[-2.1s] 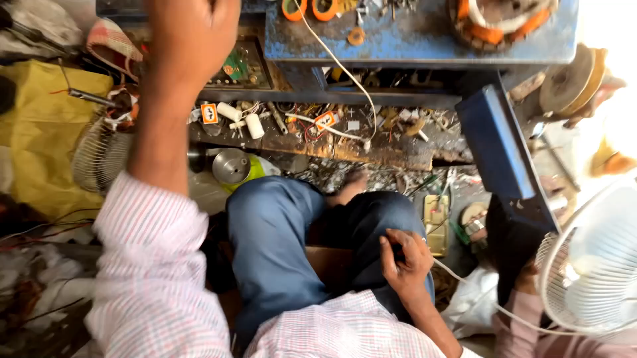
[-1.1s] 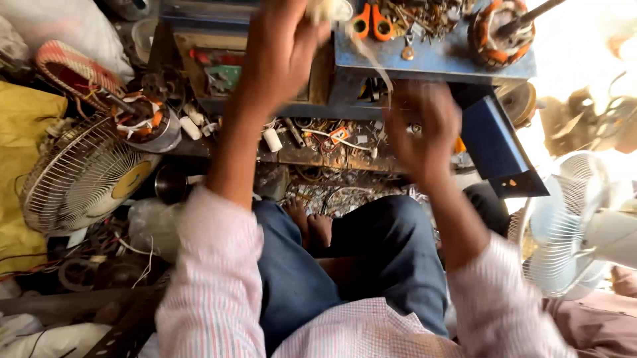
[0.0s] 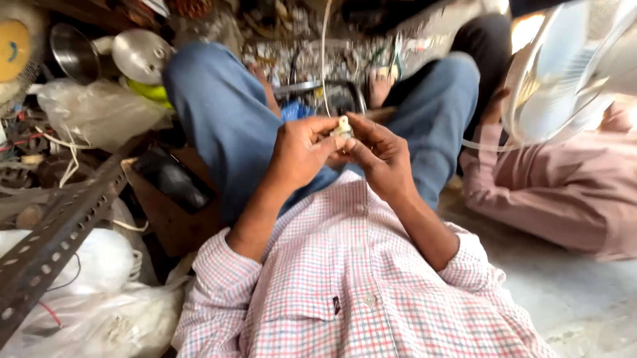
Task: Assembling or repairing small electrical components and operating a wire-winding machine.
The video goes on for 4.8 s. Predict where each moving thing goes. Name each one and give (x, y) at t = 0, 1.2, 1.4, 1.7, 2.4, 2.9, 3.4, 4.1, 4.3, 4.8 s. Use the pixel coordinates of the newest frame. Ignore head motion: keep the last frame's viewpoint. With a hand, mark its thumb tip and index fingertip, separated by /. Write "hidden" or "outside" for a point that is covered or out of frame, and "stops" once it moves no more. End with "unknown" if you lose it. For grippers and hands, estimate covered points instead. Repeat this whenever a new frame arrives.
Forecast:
white plastic pull-cord mechanism with metal spring: (342, 130) (391, 141) (392, 142) (384, 141) (358, 135) (349, 117) (348, 83) (347, 100) (346, 109) (352, 121)
left hand: (341, 137)/(344, 120) (381, 146)/(388, 130) (382, 143)/(386, 131) (375, 138)/(376, 130) (350, 133)/(348, 130) (345, 118)/(342, 111) (337, 76)/(337, 72) (340, 102)/(338, 97) (329, 83)/(329, 77) unknown
right hand: (349, 143)/(346, 116) (399, 150)/(391, 129) (398, 153)/(394, 131) (389, 156)/(387, 130) (363, 147)/(354, 129) (352, 124)/(342, 116) (354, 97)/(347, 86) (348, 106)/(341, 97) (351, 107)/(342, 101) (360, 121)/(350, 117)

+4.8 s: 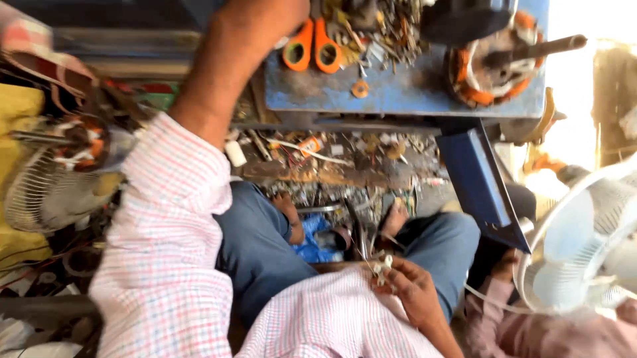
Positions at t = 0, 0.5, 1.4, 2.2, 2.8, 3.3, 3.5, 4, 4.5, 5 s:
white plastic pull-cord mechanism with metal spring: (381, 268) (396, 277) (404, 283) (405, 284) (398, 284) (396, 286) (398, 284) (395, 285) (394, 279) (396, 280)
right hand: (389, 271)/(380, 265) (405, 282)/(396, 267) (419, 286)/(401, 269) (413, 298)/(405, 270) (405, 301)/(401, 273) (403, 302)/(405, 277) (404, 303)/(409, 275) (400, 301)/(402, 279) (396, 295)/(397, 274) (399, 295)/(399, 273)

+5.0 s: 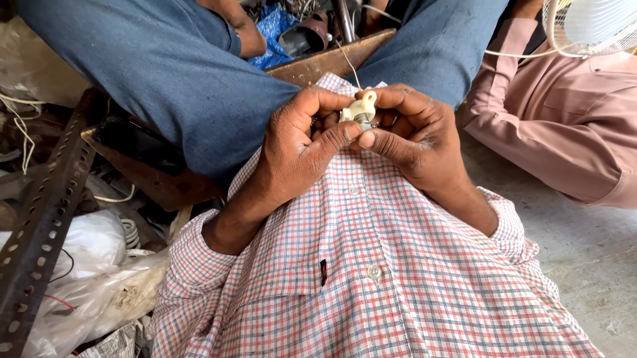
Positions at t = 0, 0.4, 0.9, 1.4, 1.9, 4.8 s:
white plastic pull-cord mechanism with metal spring: (360, 110) (362, 112) (355, 107) (353, 112) (355, 116) (365, 93)
left hand: (358, 126)/(348, 105) (335, 110)/(336, 91) (340, 113)/(328, 94) (341, 114)/(328, 111) (340, 117)/(330, 118) unknown
right hand: (365, 135)/(362, 99) (379, 125)/(364, 103) (359, 128)/(352, 95) (358, 131)/(347, 101) (353, 118)/(336, 109) (378, 107)/(361, 87)

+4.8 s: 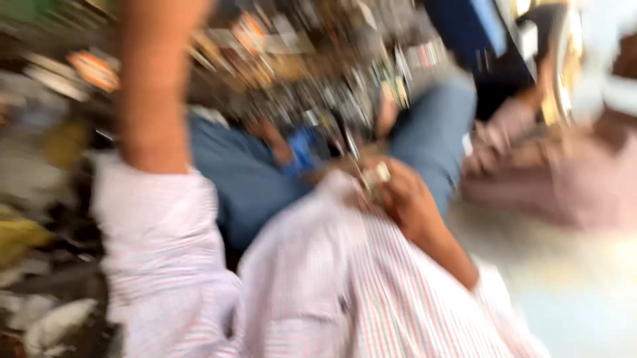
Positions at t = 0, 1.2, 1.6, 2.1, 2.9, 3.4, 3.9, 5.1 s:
white plastic pull-cord mechanism with metal spring: (374, 179) (374, 190) (382, 191) (381, 196) (369, 211) (369, 199) stops
right hand: (384, 188)/(372, 175) (379, 193)/(368, 178) (398, 187)/(383, 177) (397, 190)/(379, 180) (383, 200)/(362, 193) (383, 195)/(363, 185) stops

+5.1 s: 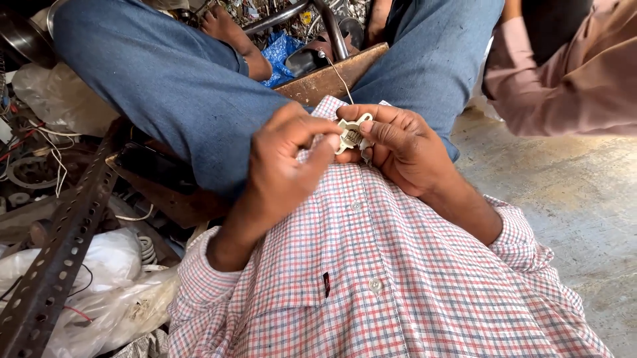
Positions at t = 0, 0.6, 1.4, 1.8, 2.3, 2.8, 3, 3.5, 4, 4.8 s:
white plastic pull-cord mechanism with metal spring: (351, 135) (368, 130) (368, 133) (370, 129) (369, 132) (364, 130) (382, 121) (432, 98) (426, 88) (372, 107)
left hand: (329, 134)/(336, 129) (362, 132)/(348, 141) (355, 141)/(347, 141) (356, 137)/(357, 120) (354, 131)/(348, 135) (351, 128)/(348, 123) (317, 147)/(313, 142) (322, 186)/(319, 180) (259, 118)/(269, 112) (304, 125)/(310, 120)
right hand: (369, 124)/(344, 113) (367, 130)/(351, 113) (373, 132)/(355, 120) (375, 124)/(350, 116) (373, 128)/(356, 117) (371, 127)/(352, 115) (400, 114)/(383, 102) (456, 89)/(432, 74) (447, 83)/(423, 71) (391, 97)/(370, 87)

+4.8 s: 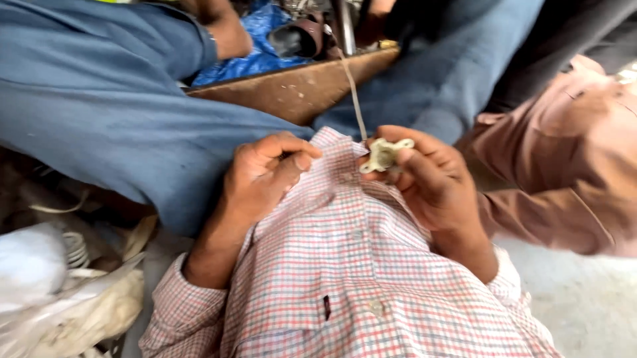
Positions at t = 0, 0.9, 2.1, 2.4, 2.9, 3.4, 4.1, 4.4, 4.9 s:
white plastic pull-cord mechanism with metal spring: (385, 155) (369, 205) (364, 181) (365, 181) (367, 187) (369, 189) (375, 192) stops
left hand: (309, 159)/(315, 153) (321, 198)/(322, 193) (360, 200)/(359, 179) (357, 199)/(354, 176) (359, 206)/(358, 184) (359, 206)/(363, 185) (364, 217)/(365, 191) (367, 215)/(370, 191) (368, 214)/(370, 191)
right hand: (408, 151)/(385, 133) (386, 198)/(356, 186) (382, 185)/(376, 169) (375, 214)/(384, 170) (382, 202)/(388, 176) (376, 209)/(386, 189) (403, 211)/(409, 183) (398, 210)/(406, 186) (390, 211)/(398, 196)

